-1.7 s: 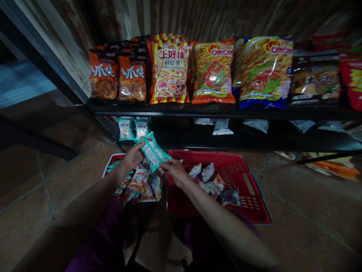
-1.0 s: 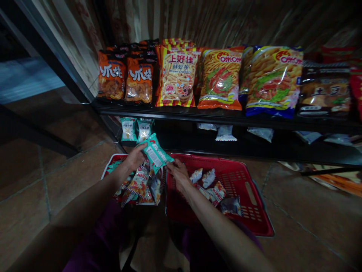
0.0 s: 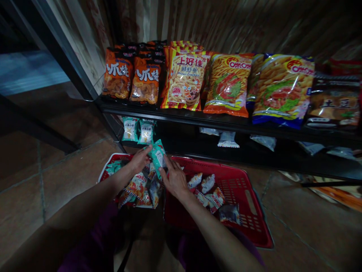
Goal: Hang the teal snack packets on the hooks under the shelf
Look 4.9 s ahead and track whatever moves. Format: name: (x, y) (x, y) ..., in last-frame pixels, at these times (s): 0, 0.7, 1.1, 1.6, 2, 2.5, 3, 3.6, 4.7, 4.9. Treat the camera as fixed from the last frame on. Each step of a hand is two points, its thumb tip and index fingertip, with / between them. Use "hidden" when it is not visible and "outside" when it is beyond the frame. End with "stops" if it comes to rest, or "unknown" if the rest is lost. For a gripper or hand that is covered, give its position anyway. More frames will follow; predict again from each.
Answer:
teal snack packet: (159, 158) (167, 153) (171, 152) (169, 152) (168, 153) (167, 152) (168, 151) (164, 152) stops
left hand: (153, 145)/(155, 149) (156, 151)/(158, 150) (161, 161)/(161, 157) (161, 160)/(161, 158) (162, 161)/(161, 159) (162, 159)/(160, 157) (161, 159)/(160, 156) (158, 152)/(159, 149) (152, 146)/(151, 147) (157, 151)/(158, 149)
right hand: (161, 169)/(164, 155) (167, 163)/(169, 156) (170, 160)/(172, 158) (168, 162)/(170, 159) (169, 161)/(171, 160) (167, 163)/(170, 162) (168, 164)/(171, 162) (165, 166)/(168, 161) (161, 170)/(164, 166) (162, 169)/(165, 164)

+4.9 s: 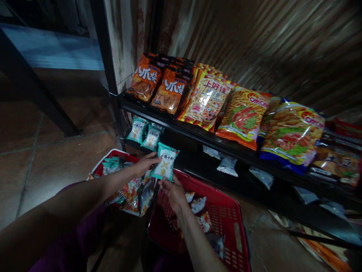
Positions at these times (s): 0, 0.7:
teal snack packet: (165, 162) (173, 159)
left hand: (163, 158)/(162, 156) (173, 160)/(171, 156)
right hand: (163, 177)/(165, 174) (177, 174)/(177, 171)

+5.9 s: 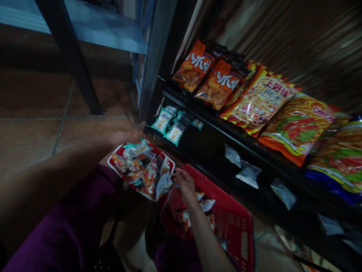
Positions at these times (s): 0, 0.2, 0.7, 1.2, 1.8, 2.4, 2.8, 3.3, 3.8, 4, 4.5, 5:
teal snack packet: hidden (158, 141) (195, 171) (203, 189) (196, 187) (197, 185) (196, 185) (199, 172) (200, 171) (200, 171) stops
right hand: (175, 172)/(175, 170) (179, 168)/(177, 165) (208, 179)/(209, 176) (219, 183)/(218, 179) (213, 176)/(210, 172) (208, 176)/(208, 176) (212, 173)/(209, 169) (206, 180)/(203, 171) (206, 179)/(204, 171) (206, 179)/(204, 171) (206, 177)/(205, 170) (209, 177)/(206, 170)

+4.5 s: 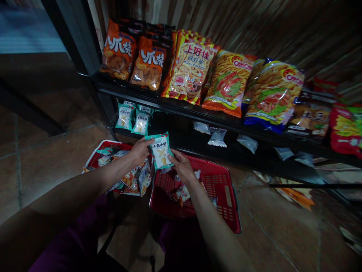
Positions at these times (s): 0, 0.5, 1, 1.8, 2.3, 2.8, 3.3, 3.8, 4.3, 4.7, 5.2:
teal snack packet: (161, 152) (162, 150) (163, 149) (163, 150) (163, 146) (163, 147) (163, 146) (164, 145) (164, 144) (164, 144) (158, 147)
left hand: (156, 140)/(154, 139) (156, 138)/(155, 138) (157, 137)/(157, 137) (163, 147)/(164, 145) (160, 144)/(161, 142) (158, 143)/(161, 143) (158, 143)/(162, 143) (159, 140)/(162, 141) (160, 140)/(159, 141) (157, 141)/(153, 138) (156, 134)/(156, 136)
right hand: (168, 156)/(169, 150) (170, 155)/(171, 149) (169, 156)/(171, 150) (172, 153)/(172, 150) (168, 157)/(169, 153) (169, 157)/(174, 159) (171, 156)/(172, 155) (174, 156)/(174, 155) (174, 154)/(172, 153) (174, 157)/(170, 150) (168, 164)/(162, 153)

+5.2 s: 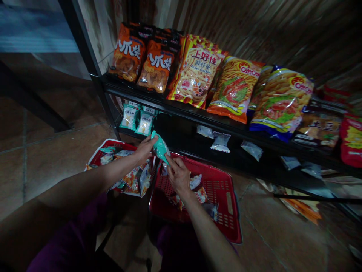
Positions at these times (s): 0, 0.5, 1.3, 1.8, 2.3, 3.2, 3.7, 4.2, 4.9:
teal snack packet: (161, 148) (161, 149) (160, 149) (162, 154) (163, 154) (168, 151) (165, 146) (165, 146) (158, 155)
left hand: (159, 135)/(159, 137) (154, 133)/(162, 137) (156, 133)/(159, 137) (161, 136)/(162, 140) (165, 141)/(164, 141) (166, 148)/(167, 144) (162, 141)/(161, 141) (163, 142)/(161, 142) (155, 137)/(152, 136)
right hand: (170, 166)/(165, 155) (161, 169)/(154, 164) (160, 169)/(157, 161) (174, 156)/(171, 150) (172, 157)/(172, 150) (179, 154)/(177, 151) (171, 157)/(171, 155) (170, 158)/(172, 159) (167, 162)/(168, 159)

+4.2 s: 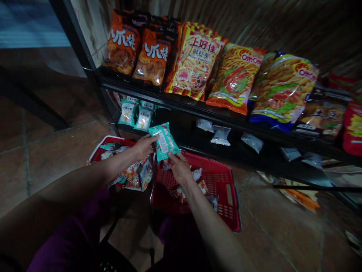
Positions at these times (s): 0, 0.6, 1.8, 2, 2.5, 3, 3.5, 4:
teal snack packet: (164, 141) (157, 149) (157, 148) (158, 149) (162, 148) (158, 148) (153, 152) (153, 155)
left hand: (162, 136)/(160, 137) (154, 132)/(151, 131) unknown
right hand: (169, 153)/(172, 153) (166, 157)/(168, 154) (173, 153)/(175, 156) (174, 152)/(177, 156) (177, 152)/(182, 157) (173, 155)/(177, 144) (164, 163)/(157, 149) (150, 175)/(154, 151)

